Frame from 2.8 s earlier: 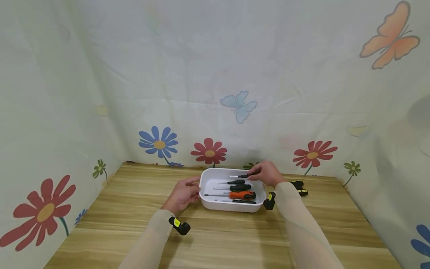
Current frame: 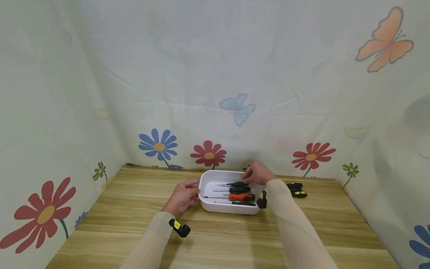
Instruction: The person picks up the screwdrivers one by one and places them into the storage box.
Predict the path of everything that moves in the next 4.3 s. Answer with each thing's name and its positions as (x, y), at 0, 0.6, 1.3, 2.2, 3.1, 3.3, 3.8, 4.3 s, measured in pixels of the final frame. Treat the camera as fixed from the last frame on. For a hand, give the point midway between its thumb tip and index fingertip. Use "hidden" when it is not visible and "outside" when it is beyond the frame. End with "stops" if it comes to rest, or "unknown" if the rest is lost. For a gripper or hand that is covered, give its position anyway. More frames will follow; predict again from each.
right hand: (239, 179) (245, 176) (253, 177) (271, 182) (289, 186) (291, 186) (291, 189) (291, 190)

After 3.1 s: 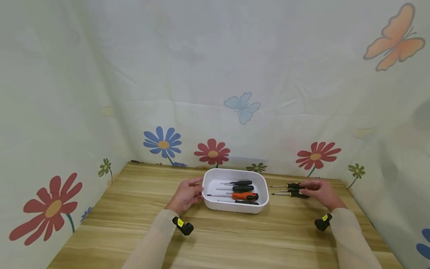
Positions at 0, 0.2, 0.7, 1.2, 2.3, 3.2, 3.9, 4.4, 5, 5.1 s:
large black and yellow screwdriver: (293, 194) (293, 195) (293, 194) (293, 195) (293, 197) (293, 198) (294, 197) (291, 190) (271, 189) (266, 189)
right hand: (293, 186) (295, 186) (295, 188) (294, 190) (295, 198) (294, 199) (293, 198) (289, 192) (271, 190) (267, 190)

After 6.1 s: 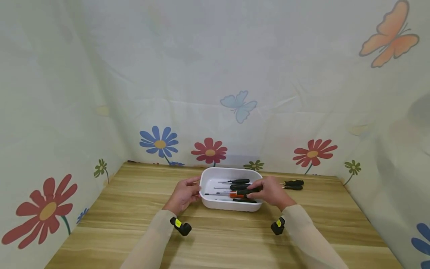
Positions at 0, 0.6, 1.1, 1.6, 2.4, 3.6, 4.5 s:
right hand: (243, 192) (240, 195) (240, 196) (240, 196) (246, 188) (276, 178) (287, 183)

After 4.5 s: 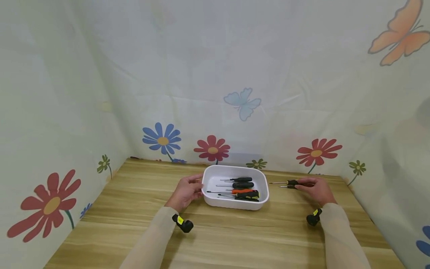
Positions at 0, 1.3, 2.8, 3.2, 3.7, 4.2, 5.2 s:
slim dark green screwdriver: (292, 187) (293, 187) (292, 188) (293, 189) (293, 190) (288, 185) (265, 182)
right hand: (290, 182) (290, 189) (289, 190) (290, 192) (290, 191) (285, 186) (262, 182)

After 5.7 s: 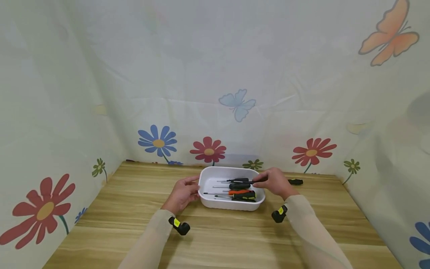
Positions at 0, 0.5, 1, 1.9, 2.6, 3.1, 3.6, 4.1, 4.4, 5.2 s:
slim dark green screwdriver: (248, 182) (240, 185) (238, 188) stops
right hand: (248, 182) (241, 184) (239, 185) (239, 186) (240, 183) (247, 176) (261, 172) (278, 175) (282, 176) (285, 181)

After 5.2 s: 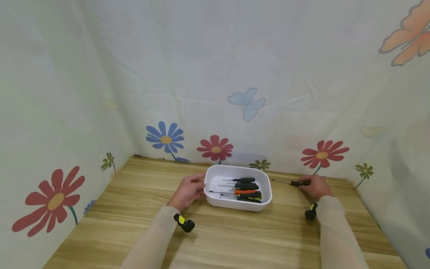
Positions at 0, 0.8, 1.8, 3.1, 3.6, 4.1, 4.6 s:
black and yellow screwdriver: (293, 183) (292, 183) (292, 184) (287, 179) (276, 180) (262, 180) (250, 180)
right hand: (292, 183) (292, 183) (292, 184) (288, 179) (277, 179) (262, 179) (253, 178)

